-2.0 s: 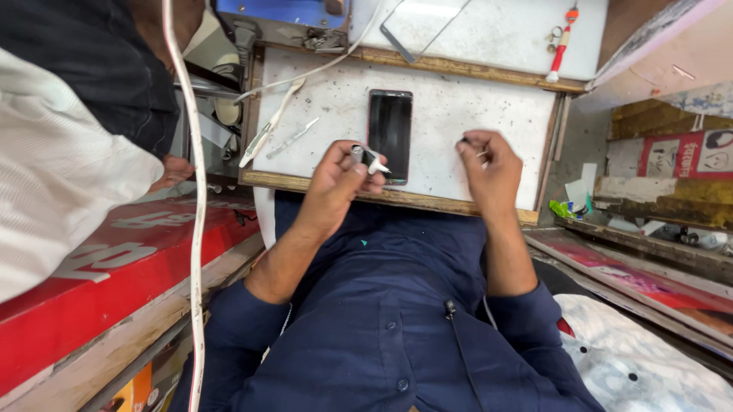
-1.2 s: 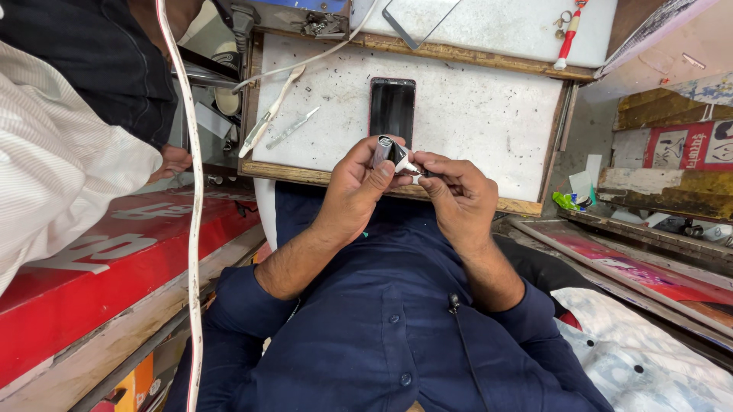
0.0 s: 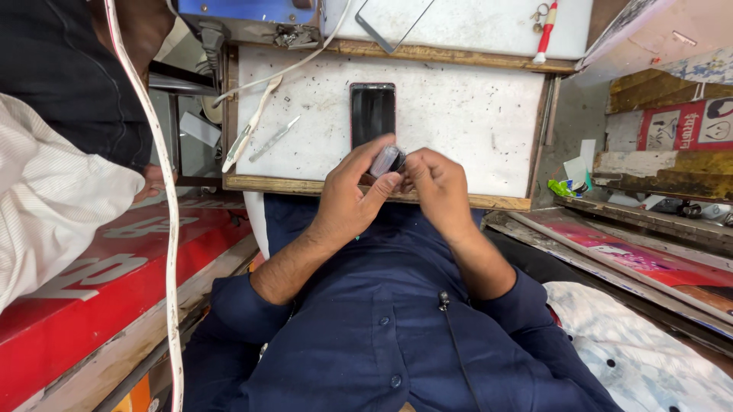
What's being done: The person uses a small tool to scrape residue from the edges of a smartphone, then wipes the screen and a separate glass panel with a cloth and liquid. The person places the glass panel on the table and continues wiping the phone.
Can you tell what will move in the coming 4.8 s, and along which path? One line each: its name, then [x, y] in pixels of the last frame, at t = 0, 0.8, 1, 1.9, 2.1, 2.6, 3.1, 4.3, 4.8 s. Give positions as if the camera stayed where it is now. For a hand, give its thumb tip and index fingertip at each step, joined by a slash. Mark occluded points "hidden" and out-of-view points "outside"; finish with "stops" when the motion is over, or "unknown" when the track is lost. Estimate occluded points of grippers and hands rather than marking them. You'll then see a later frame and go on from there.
black-bordered phone glass panel: [396, 14] [396, 14] [396, 14] [396, 14] [396, 14] [396, 14] outside [413, 240] [408, 234]
left hand: [395, 175]/[387, 136] [265, 147]/[255, 130] [282, 142]/[276, 127] [299, 5]/outside [304, 112]/[304, 115] [319, 152]/[308, 161] [319, 153]/[309, 162] [393, 245]/[409, 217] [393, 243]/[403, 222]
right hand: [408, 158]/[400, 171] [508, 115]/[509, 119] [503, 127]/[496, 137] [489, 122]/[481, 133] [482, 126]/[482, 122] [430, 70]/[438, 46] [394, 47]/[420, 31] [414, 225]/[416, 214] [425, 203]/[445, 185]

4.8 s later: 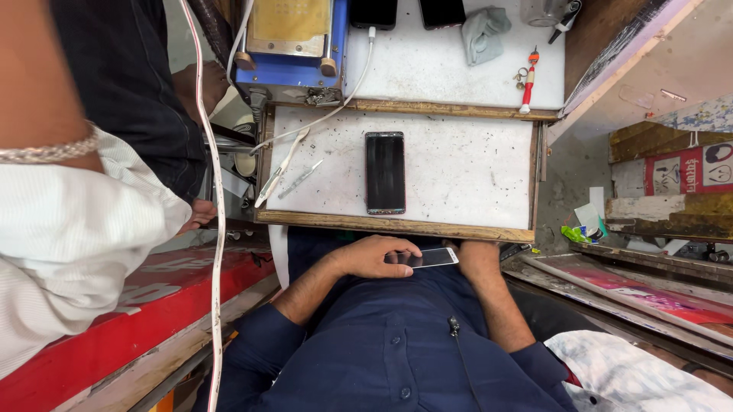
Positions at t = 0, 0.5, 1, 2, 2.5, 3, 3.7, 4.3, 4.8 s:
black-bordered phone glass panel: [421, 259] [430, 254] [439, 262] [438, 271] [437, 248] [412, 218] [410, 201] [448, 206] [435, 217]
pale grey-green cleaning cloth: [484, 34] [484, 34] [484, 34] hidden hidden [479, 38] [443, 219] [413, 219] [429, 217]
left hand: [408, 276]/[417, 257] [414, 276]/[423, 253] [424, 283]/[445, 260] [420, 293]/[443, 274] [419, 254]/[449, 239] [389, 228]/[425, 209] [396, 212]/[419, 213] [395, 214]/[399, 195] [429, 240]/[436, 222]
right hand: [438, 240]/[457, 224] [465, 240]/[464, 229] [466, 248]/[471, 229] [461, 264]/[457, 260] [525, 252]/[526, 238] [463, 47]/[489, 18] [465, 214]/[461, 211] [477, 192]/[467, 203] [468, 192]/[443, 170]

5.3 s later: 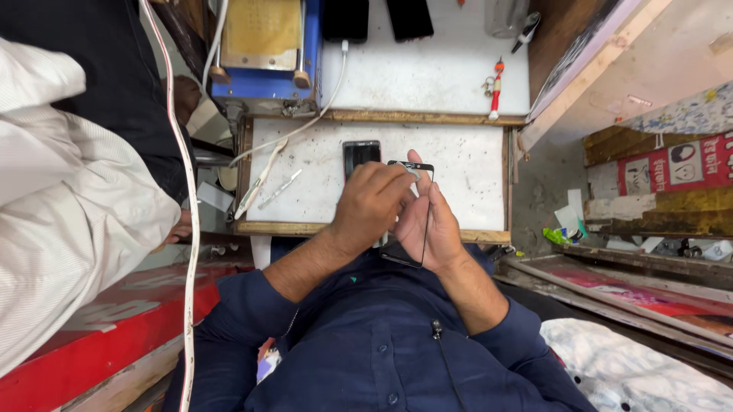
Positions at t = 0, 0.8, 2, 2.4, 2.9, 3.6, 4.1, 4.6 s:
black-bordered phone glass panel: [408, 214] [423, 201] [431, 178] [437, 174] [439, 176] [428, 206] [422, 231] [426, 234]
pale grey-green cleaning cloth: [409, 183] hidden [406, 192] hidden hidden [372, 141] [392, 202] [407, 209]
left hand: [405, 200]/[410, 181] [426, 177]/[436, 171] [438, 219]/[444, 206] [425, 172]/[433, 155] [424, 176]/[432, 156] [373, 149]/[375, 142] [398, 193]/[399, 186] [409, 203]/[404, 197]
right hand: [436, 183]/[412, 154] [459, 169]/[424, 142] [476, 148]/[423, 126] [473, 146]/[428, 128] [474, 149]/[433, 126] [457, 182]/[421, 163] [447, 196]/[388, 213] [446, 205]/[395, 225]

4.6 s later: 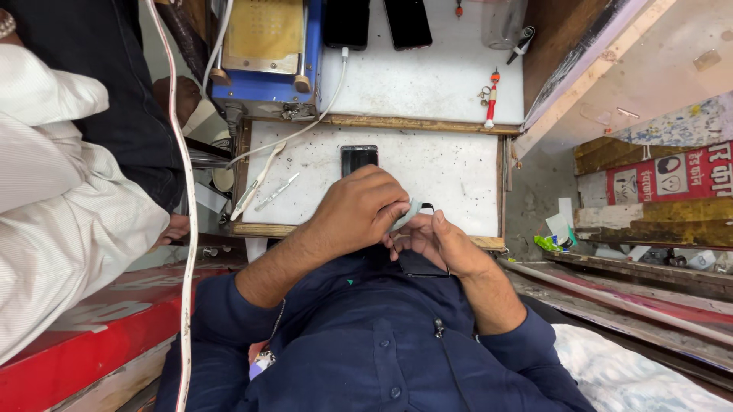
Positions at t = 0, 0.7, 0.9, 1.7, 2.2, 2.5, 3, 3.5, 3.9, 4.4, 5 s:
black-bordered phone glass panel: [421, 239] [420, 241] [443, 228] [423, 234] [429, 232] [480, 199] [506, 165] [488, 178] [423, 223] [448, 223] [462, 231]
pale grey-green cleaning cloth: [404, 214] [426, 206] [371, 191] [433, 194] [439, 194] [378, 171] [426, 193] [383, 144] [389, 153] [396, 191] [381, 230]
left hand: [406, 208]/[401, 202] [425, 203]/[421, 197] [369, 183]/[367, 180] [431, 192]/[432, 180] [436, 192]/[429, 184] [382, 168]/[379, 161] [434, 179]/[437, 184] [392, 140]/[391, 144] [383, 157]/[387, 143] [389, 175]/[383, 175] [405, 211]/[400, 209]
right hand: [442, 211]/[391, 230] [446, 205]/[389, 223] [479, 189]/[410, 195] [459, 196]/[402, 216] [463, 196]/[401, 213] [539, 170]/[467, 148] [572, 177]/[541, 113] [558, 174]/[509, 126] [465, 199]/[396, 195] [498, 196]/[420, 193] [513, 201]/[436, 203]

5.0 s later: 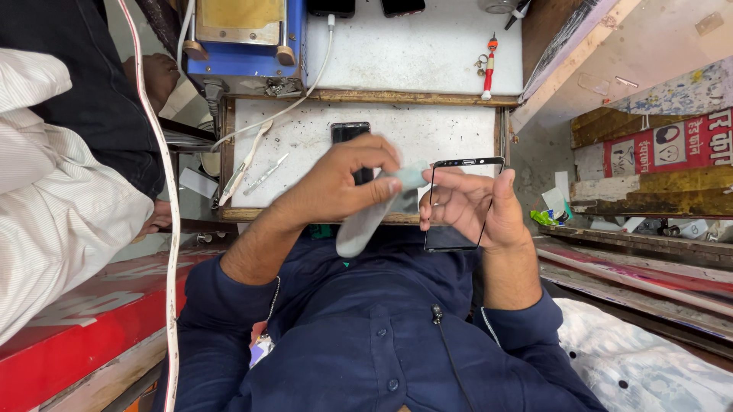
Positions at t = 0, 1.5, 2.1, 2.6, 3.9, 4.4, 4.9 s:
black-bordered phone glass panel: [460, 205] [436, 180] [436, 176] [436, 168] [451, 159] [440, 160] [432, 174]
pale grey-green cleaning cloth: [376, 206] [403, 220] [398, 215] [394, 210] [418, 194] [410, 197] [402, 199]
left hand: [401, 185]/[395, 183] [447, 169]/[450, 163] [448, 162]/[449, 153] [436, 155]/[439, 144] [419, 204]/[418, 195] [444, 219]/[448, 211] [441, 200]/[439, 196]
right hand: [513, 171]/[433, 176] [476, 137]/[432, 112] [485, 130]/[435, 106] [484, 135]/[428, 113] [496, 128]/[461, 96] [483, 132]/[451, 98] [480, 139]/[433, 114]

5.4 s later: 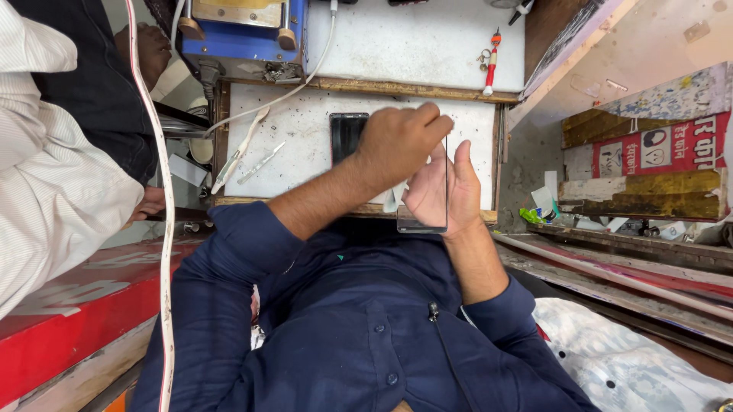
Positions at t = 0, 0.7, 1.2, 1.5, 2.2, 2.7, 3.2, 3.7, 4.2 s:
black-bordered phone glass panel: [423, 176] [432, 173] [427, 170] [441, 168] [427, 174] [435, 169] [440, 170] [439, 166] [463, 150]
pale grey-green cleaning cloth: [394, 197] hidden hidden hidden hidden hidden hidden hidden [374, 238]
left hand: [436, 142]/[439, 131] [414, 156]/[418, 145] [414, 126]/[418, 118] [427, 212]/[429, 210] [434, 173]/[440, 166] [440, 218]/[442, 212] [444, 210]/[443, 206] [421, 145]/[428, 139] [385, 238]/[386, 231]
right hand: [470, 139]/[417, 120] [467, 138]/[430, 111] [463, 135]/[428, 109] [476, 135]/[445, 106] [466, 138]/[434, 112] [471, 129]/[440, 105] [478, 129]/[446, 105] [478, 126]/[450, 98] [511, 117]/[479, 91]

